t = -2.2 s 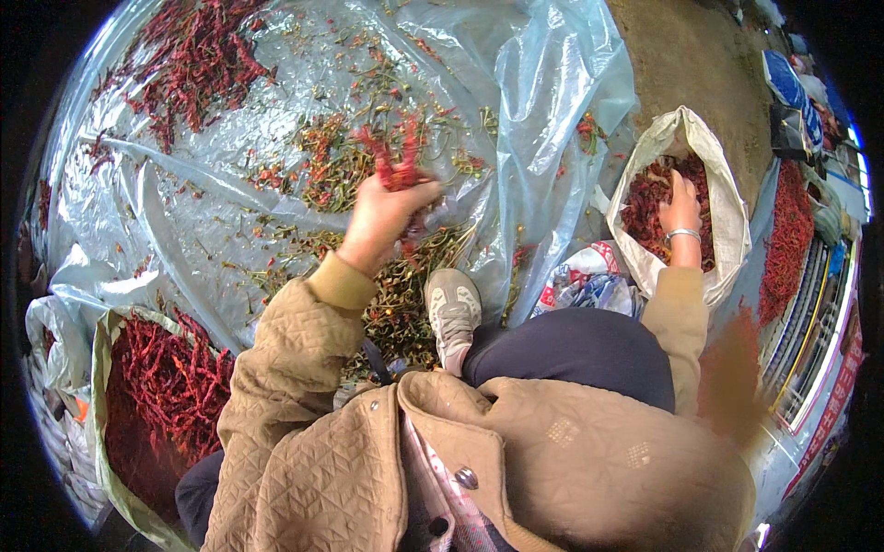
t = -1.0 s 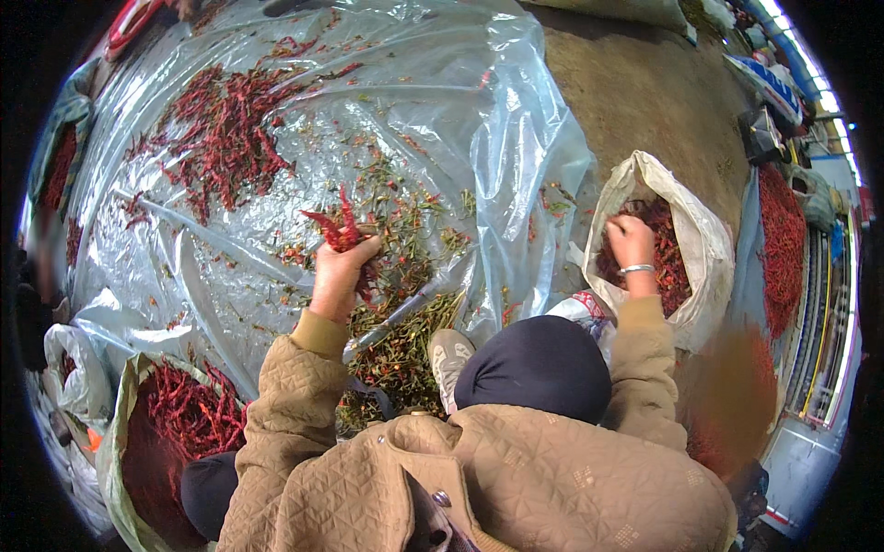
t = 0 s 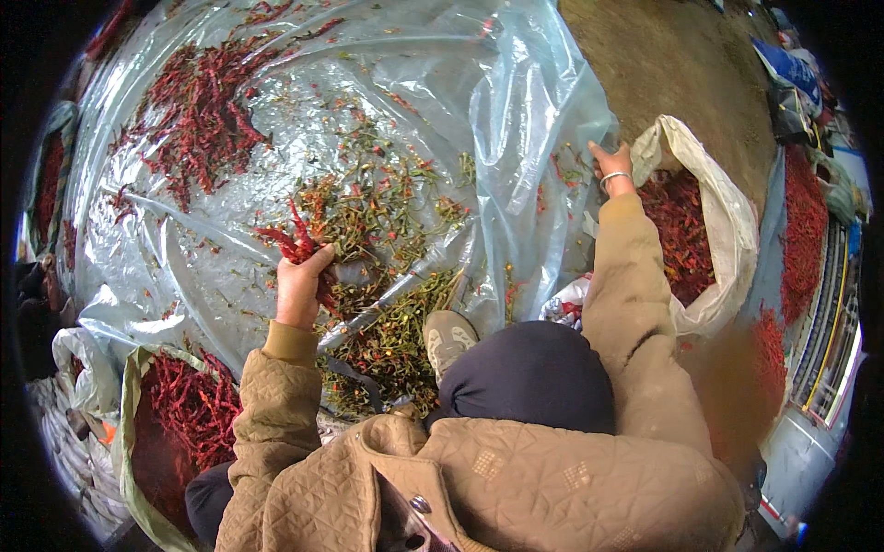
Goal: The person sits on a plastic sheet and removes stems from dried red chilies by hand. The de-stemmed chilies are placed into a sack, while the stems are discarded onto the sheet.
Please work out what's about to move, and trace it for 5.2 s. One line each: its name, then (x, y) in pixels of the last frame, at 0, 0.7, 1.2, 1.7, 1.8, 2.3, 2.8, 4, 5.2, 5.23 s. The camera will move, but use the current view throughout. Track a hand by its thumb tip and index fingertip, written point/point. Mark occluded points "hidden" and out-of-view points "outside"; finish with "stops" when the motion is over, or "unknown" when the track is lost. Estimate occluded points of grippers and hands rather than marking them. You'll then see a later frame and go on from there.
bunch of dried red chilies: (300, 248) (225, 322) hidden hidden hidden hidden hidden hidden hidden hidden
left hand: (331, 247)/(328, 243) (229, 335)/(221, 324) (184, 464)/(169, 479) (148, 330)/(144, 324) (177, 272)/(174, 260) (223, 179)/(217, 154) (284, 233)/(272, 213) (331, 241)/(334, 243) (292, 214)/(297, 215) (293, 206)/(298, 207)
right hand: (591, 147)/(609, 144) (638, 174)/(643, 173) (421, 93)/(417, 83) (291, 141)/(280, 130) (258, 143)/(240, 127) (342, 160)/(334, 151) (331, 136)/(337, 132) (323, 232)/(330, 228) (308, 154)/(309, 157) (309, 157)/(309, 160)

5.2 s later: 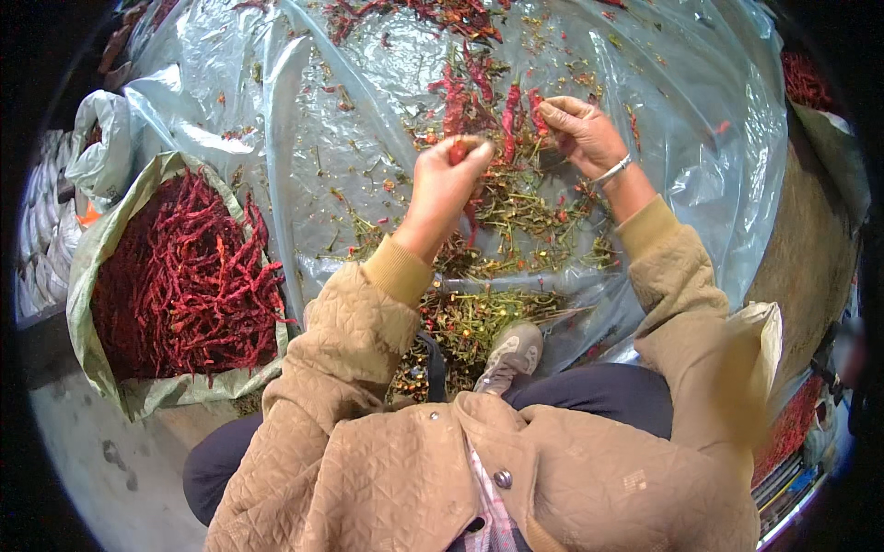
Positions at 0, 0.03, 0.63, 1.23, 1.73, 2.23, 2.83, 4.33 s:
bunch of dried red chilies: (461, 155) (464, 149) (473, 160) (475, 168) (433, 193) (481, 149) (414, 258) (391, 197)
left hand: (489, 147)/(490, 150) (498, 141)/(498, 144) (499, 138)/(501, 141) (502, 166)/(498, 169) (446, 178)/(452, 166) (506, 152)/(501, 149) (431, 232)/(431, 239) (383, 157)/(395, 157)
right hand: (544, 104)/(536, 104) (545, 108)/(536, 107) (510, 156)/(512, 161) (503, 183)/(510, 183) (508, 89)/(531, 93) (504, 130)/(509, 138) (481, 219)/(471, 212) (445, 211)/(464, 210)

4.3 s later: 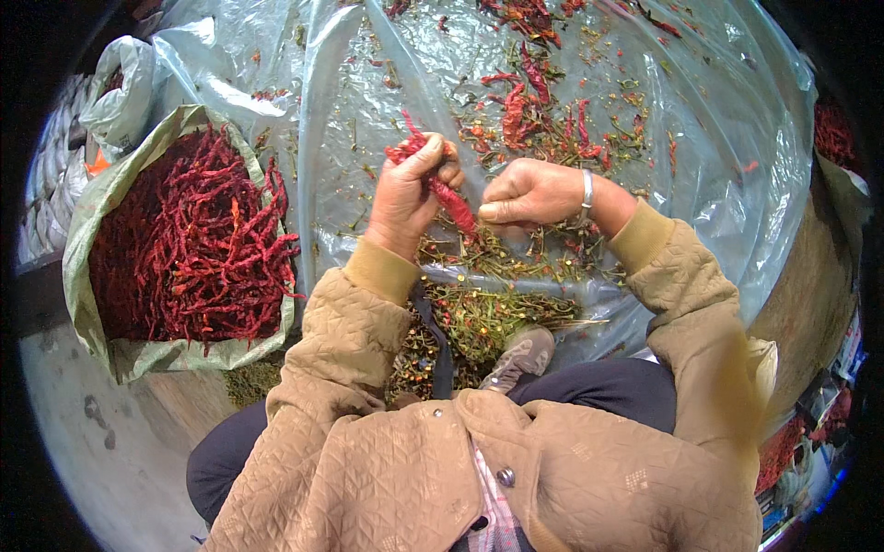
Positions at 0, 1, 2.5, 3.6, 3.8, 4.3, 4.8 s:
bunch of dried red chilies: (435, 184) (487, 143) (538, 132) (488, 125) (482, 103) (512, 134) (523, 143)
left hand: (434, 141)/(445, 143) (504, 104)/(508, 107) (592, 156)/(567, 161) (534, 120)/(538, 127) (514, 100)/(525, 104) (548, 119)/(547, 118) (533, 150)/(552, 136)
right hand: (490, 207)/(507, 209) (535, 107)/(541, 94) (613, 137)/(598, 149) (570, 198)/(581, 196) (596, 133)/(610, 141) (535, 151)/(544, 149) (553, 149)/(562, 149)

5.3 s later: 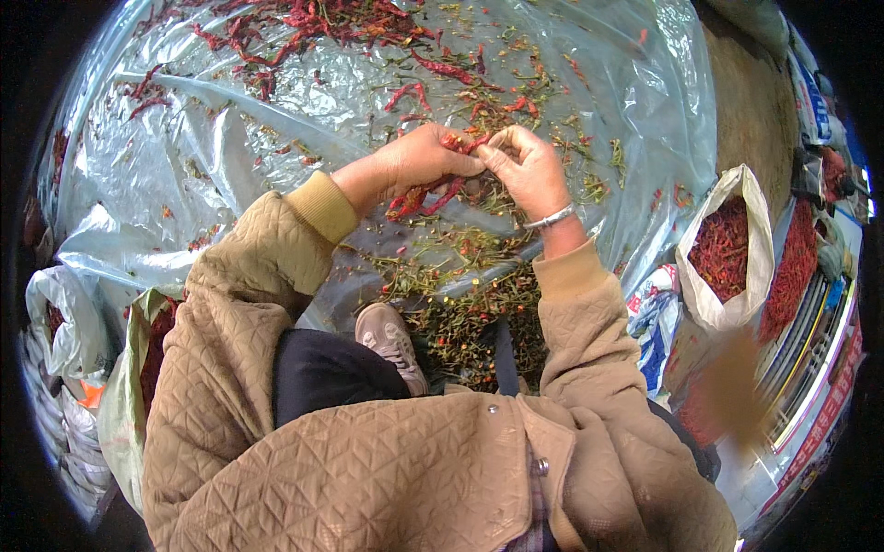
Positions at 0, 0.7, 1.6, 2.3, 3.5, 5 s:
bunch of dried red chilies: (431, 182) (416, 170) (421, 135) (326, 164) (332, 159) (296, 164)
long dried red chili: (445, 69) (445, 69) (452, 153) hidden hidden hidden
left hand: (484, 165)/(485, 167) (446, 156)/(448, 151) (440, 147)/(431, 123) (355, 141)/(358, 137) (343, 129)/(344, 129) (311, 129)/(304, 135)
right hand: (485, 147)/(491, 151) (507, 120)/(513, 116) (465, 159)/(473, 149) (436, 122)/(455, 121) (416, 120)/(418, 108) (370, 64)/(382, 55)

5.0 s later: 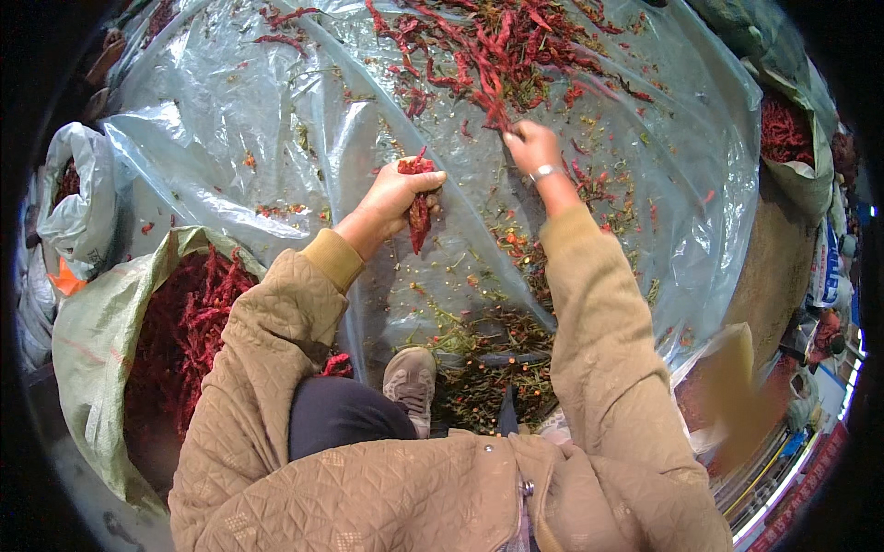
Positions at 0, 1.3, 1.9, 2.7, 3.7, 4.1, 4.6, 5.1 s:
bunch of dried red chilies: (418, 196) (424, 188) (437, 189) (462, 215) (416, 215) (377, 225) (408, 214) (427, 225)
left hand: (448, 174)/(437, 174) (449, 161)/(441, 160) (468, 161)/(458, 161) (493, 207)/(490, 206) (444, 195)/(442, 193) (406, 209)/(410, 203) (433, 186)/(431, 185) (457, 199)/(451, 197)
right hand: (505, 135)/(515, 131) (527, 127)/(537, 134) (521, 144)/(531, 149) (502, 182)/(498, 183) (443, 174)/(445, 177) (459, 159)/(473, 160) (432, 217)/(443, 210) (527, 214)/(527, 224)

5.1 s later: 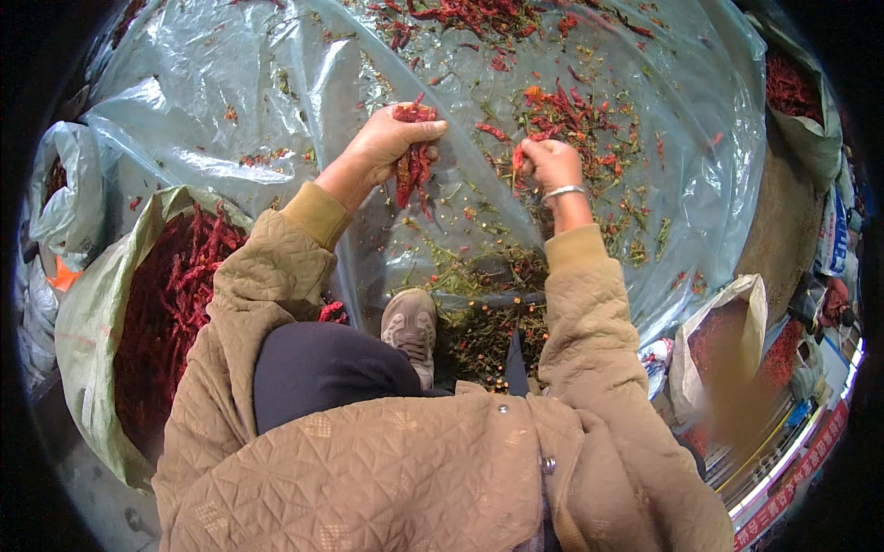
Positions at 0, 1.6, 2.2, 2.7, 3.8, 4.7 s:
bunch of dried red chilies: (413, 155) (427, 177) (464, 178) (433, 127) (451, 168) (451, 142)
small dried red chili: (492, 131) (498, 128) (488, 175) hidden hidden hidden
left hand: (443, 125)/(436, 124) (455, 149)/(452, 147) (489, 143)/(488, 141) (450, 90)/(449, 91) (478, 141)/(475, 134) (479, 114)/(476, 110)
right hand: (522, 143)/(523, 154) (496, 137)/(506, 131) (496, 167)/(497, 164) (508, 166)/(495, 176) (576, 123)/(581, 119) (551, 141)/(550, 137)

